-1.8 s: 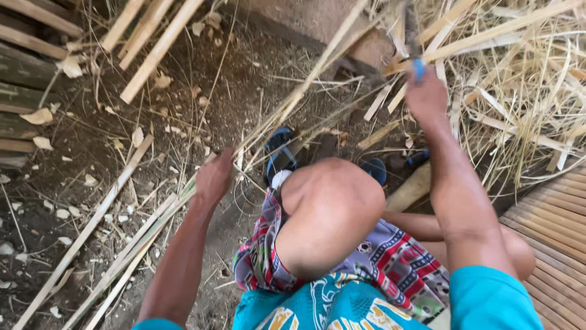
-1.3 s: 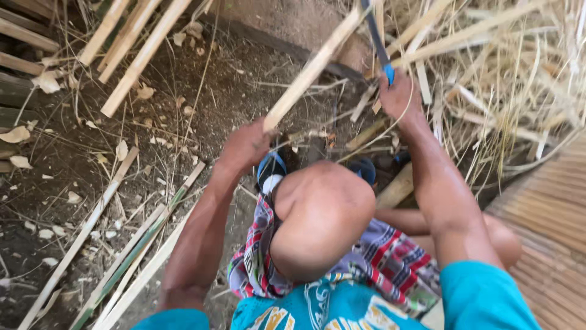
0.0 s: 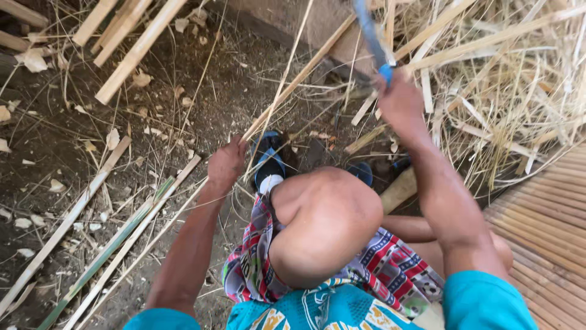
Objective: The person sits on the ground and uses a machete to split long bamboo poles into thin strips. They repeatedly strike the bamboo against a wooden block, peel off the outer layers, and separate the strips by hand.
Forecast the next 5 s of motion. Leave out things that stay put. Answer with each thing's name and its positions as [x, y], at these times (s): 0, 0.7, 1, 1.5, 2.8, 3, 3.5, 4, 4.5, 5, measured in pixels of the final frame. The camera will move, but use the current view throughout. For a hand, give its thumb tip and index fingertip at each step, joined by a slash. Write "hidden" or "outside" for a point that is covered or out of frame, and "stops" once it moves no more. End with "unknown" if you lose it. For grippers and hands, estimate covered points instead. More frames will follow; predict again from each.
machete with blue handle: [373, 39] [398, 42] [283, 88] [297, 78] [371, 52] [301, 86] [321, 76] [283, 122] [283, 122] [327, 63]
long pale bamboo strip: [220, 167] [214, 169] [228, 162] [224, 170] [227, 163] [242, 168] [234, 158] [233, 155] [230, 160] [188, 148]
left hand: [245, 142]/[241, 138] [229, 163]/[223, 156] [259, 133]/[250, 127] [248, 138]/[250, 143] [249, 140]/[245, 135] [260, 149]/[257, 145] [249, 137]/[248, 145] [254, 135]/[249, 132] [252, 140]/[249, 136] [220, 116]/[211, 100]
right hand: [378, 75]/[393, 79] [392, 83]/[404, 88] [319, 134]/[336, 126] [331, 129]/[348, 124] [377, 97]/[381, 97] [344, 133]/[358, 130] [364, 121]/[378, 120] [337, 143]/[349, 137] [339, 145]/[352, 135] [351, 121]/[362, 122]

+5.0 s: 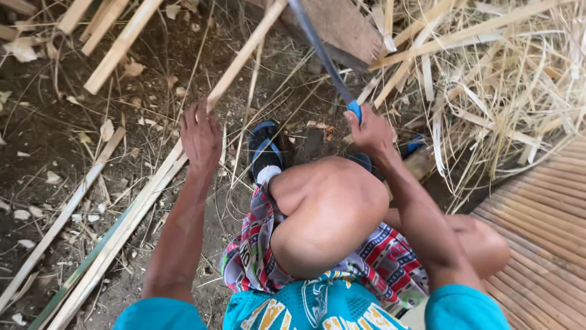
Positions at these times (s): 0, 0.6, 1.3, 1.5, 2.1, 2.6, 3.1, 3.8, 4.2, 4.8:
machete with blue handle: [324, 57] [312, 50] [315, 46] [335, 56] [438, 58] [379, 64] [411, 45] [360, 41] outside [277, 71]
long pale bamboo strip: [188, 147] [153, 155] [153, 155] [153, 155] [153, 155] [153, 155] [153, 155] [197, 112] [164, 156] [123, 201]
thin bamboo sliver: [251, 96] [253, 55] [309, 76] [353, 71] [377, 40] [314, 31] hidden hidden hidden hidden
left hand: [218, 114]/[209, 98] [221, 129]/[214, 122] [235, 146]/[234, 127] [231, 139]/[228, 133] [338, 64]/[339, 60] [312, 41]/[312, 36] unknown
right hand: [350, 115]/[361, 116] [329, 107]/[333, 112] [329, 108]/[328, 118] [343, 119]/[341, 128] [411, 131]/[419, 116] [374, 123]/[375, 126] [397, 127]/[395, 131] [367, 104]/[376, 106] [348, 56]/[356, 51] [279, 81]/[287, 73]

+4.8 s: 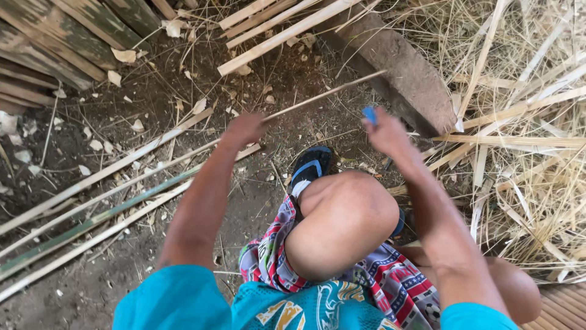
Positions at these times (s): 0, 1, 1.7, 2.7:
machete with blue handle: [369, 110] [395, 78] [426, 42] [544, 99]
long pale bamboo strip: [197, 151] [170, 195] stops
narrow pale bamboo slat: [272, 22] [272, 22] [347, 4] [451, 51]
left hand: [273, 124]/[273, 113] [317, 102]/[318, 92] [333, 16]/[316, 3] [381, 74]/[366, 83]
right hand: [367, 118]/[375, 115] [390, 134]/[401, 136] [412, 103]/[417, 108] [473, 159]/[470, 162]

